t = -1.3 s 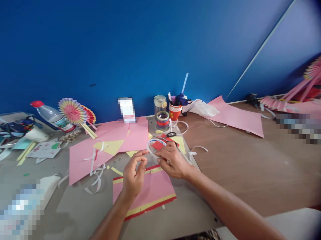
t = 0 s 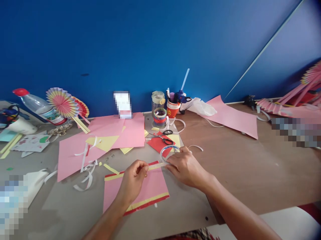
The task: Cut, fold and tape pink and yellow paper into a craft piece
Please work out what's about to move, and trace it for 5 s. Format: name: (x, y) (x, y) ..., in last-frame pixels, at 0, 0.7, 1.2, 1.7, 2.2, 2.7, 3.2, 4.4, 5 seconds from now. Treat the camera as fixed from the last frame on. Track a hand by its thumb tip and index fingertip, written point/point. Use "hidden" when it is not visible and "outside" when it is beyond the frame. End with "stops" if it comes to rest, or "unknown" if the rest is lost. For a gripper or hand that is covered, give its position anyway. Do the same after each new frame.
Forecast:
white tape roll: (170, 155) (170, 155) (169, 153) (168, 153) (168, 149) (168, 149) (163, 154) (175, 136) (174, 140)
piece of white double-sided tape: hidden hidden hidden hidden hidden (153, 164) (148, 170) (140, 148) (146, 152)
left hand: (147, 165)/(147, 170) (145, 170)/(147, 173) (144, 169)/(147, 173) (142, 169)/(145, 172) (143, 168)/(146, 167) (146, 169)/(147, 169) (141, 166)/(143, 168) (138, 166)/(139, 157) (140, 166)/(143, 163)
right hand: (167, 163)/(173, 167) (167, 163)/(169, 169) (165, 163)/(167, 169) (165, 162)/(165, 168) (164, 157)/(166, 163) (166, 158)/(167, 163) (164, 164)/(162, 166) (173, 148)/(168, 143) (166, 167)/(167, 171)

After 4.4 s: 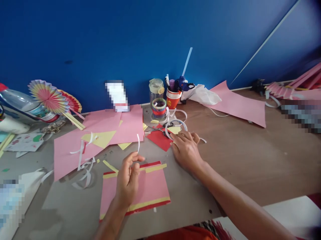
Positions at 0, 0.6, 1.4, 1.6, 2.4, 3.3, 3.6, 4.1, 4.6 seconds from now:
short yellow paper strip: (156, 168) (155, 169) (160, 145) stops
piece of white double-sided tape: (138, 144) (145, 148) (157, 159) (154, 152) (156, 152) (156, 153) (158, 153) (159, 155) (158, 158)
left hand: (136, 163)/(137, 154) (139, 163)/(143, 159) (148, 167)/(150, 168) (142, 165)/(151, 160) (146, 172)/(159, 159) (149, 179)/(160, 160) (145, 173)/(160, 162) (149, 172)/(158, 164) (154, 171)/(153, 170)
right hand: (174, 142)/(169, 137) (167, 162)/(168, 166) (173, 142)/(171, 142) (167, 155)/(161, 156) (162, 159)/(160, 164) (162, 158)/(162, 164) (164, 161)/(163, 166) (164, 163)/(163, 168) (165, 159)/(161, 163)

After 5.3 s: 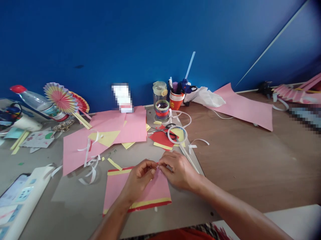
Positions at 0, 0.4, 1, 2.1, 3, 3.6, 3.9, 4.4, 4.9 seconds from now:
piece of white double-sided tape: (159, 166) (158, 166) (159, 167) (142, 170) (141, 171) (141, 171) (142, 171) (143, 168) (143, 166)
left hand: (157, 169)/(158, 168) (157, 170)/(158, 166) (151, 190)/(156, 181) (160, 197)/(156, 184) (161, 197)/(156, 184) (162, 198)/(156, 183) (161, 197)/(155, 183) (159, 201)/(155, 182) (155, 208)/(153, 181)
right hand: (162, 164)/(160, 168) (162, 164)/(160, 169) (162, 166)/(162, 170) (151, 167)/(153, 173) (153, 165)/(153, 172) (153, 165)/(153, 172) (154, 166)/(154, 172) (150, 163)/(154, 168) (150, 163)/(154, 169)

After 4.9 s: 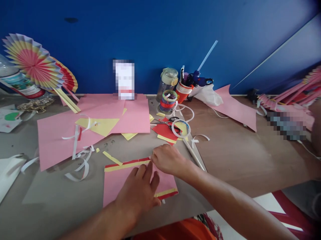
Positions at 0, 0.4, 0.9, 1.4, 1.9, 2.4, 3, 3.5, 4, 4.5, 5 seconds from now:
pink sheet with red and yellow borders: (139, 185) (139, 183) (139, 183) (139, 183) (139, 183) (139, 183) (141, 183) (144, 190) (144, 191) (147, 197) (150, 196)
piece of white double-sided tape: (150, 159) (154, 161) (155, 160) (158, 159) (159, 161) (159, 161) (159, 161) (159, 161) (159, 161) (159, 161) (159, 168)
left hand: (160, 202)/(156, 174) (157, 191)/(154, 171) (156, 191)/(153, 172) (154, 190)/(152, 174) (153, 189)/(152, 176) (155, 191)/(152, 175) (147, 164)/(149, 162) (145, 160)/(147, 160) (145, 163)/(148, 164) (146, 171)/(148, 166) (150, 168)/(150, 169)
right hand: (155, 156)/(158, 162) (159, 159)/(160, 165) (160, 159)/(159, 156) (167, 157)/(166, 159) (171, 151)/(174, 153) (175, 151)/(173, 148) (164, 156)/(160, 156) (163, 156)/(158, 154) (162, 157)/(159, 157) (165, 160)/(162, 160) (165, 162)/(163, 165)

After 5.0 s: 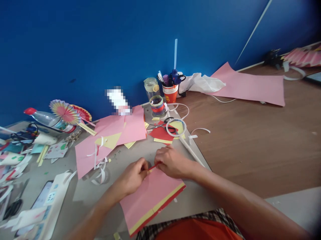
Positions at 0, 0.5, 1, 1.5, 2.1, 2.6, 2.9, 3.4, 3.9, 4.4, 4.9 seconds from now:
white tape roll: (176, 127) (176, 127) (176, 127) (176, 127) (176, 127) (176, 127) (176, 127) (176, 127) (175, 127) (159, 125) (153, 134)
pink sheet with red and yellow borders: (150, 195) (148, 189) (145, 187) (145, 183) (142, 184) (136, 183) (137, 181) stops
piece of white double-sided tape: (153, 169) (153, 160) (153, 149) (154, 149) (158, 155) (172, 135) hidden hidden hidden hidden hidden
left hand: (147, 170)/(148, 171) (150, 165)/(147, 170) (151, 161)/(149, 167) (150, 162)/(149, 168) (145, 166)/(143, 172) (139, 164)/(134, 169) (141, 162)/(145, 160) (141, 160)/(147, 153) (139, 158)/(142, 154) (135, 159)/(139, 156) (132, 160)/(135, 156)
right hand: (160, 164)/(158, 167) (159, 155)/(154, 154) (155, 158)/(153, 162) (155, 158)/(155, 164) (164, 153)/(164, 157) (180, 137)/(176, 137) (185, 126)/(182, 123) (181, 128)/(176, 126) (172, 133)/(170, 132) (167, 134)/(165, 135) (154, 145)/(154, 148)

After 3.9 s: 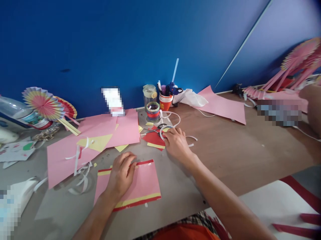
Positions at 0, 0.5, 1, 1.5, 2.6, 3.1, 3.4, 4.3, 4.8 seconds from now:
white tape roll: (168, 133) (155, 130) (149, 138) (171, 131) stops
short yellow paper strip: (156, 146) (156, 146) (156, 146) (156, 146) (143, 166) stops
right hand: (166, 138)/(163, 138) (164, 139)/(161, 140) (150, 149)/(150, 151) (165, 139)/(162, 135) (148, 162)/(141, 158) (148, 163)/(142, 157) (148, 164)/(142, 157) stops

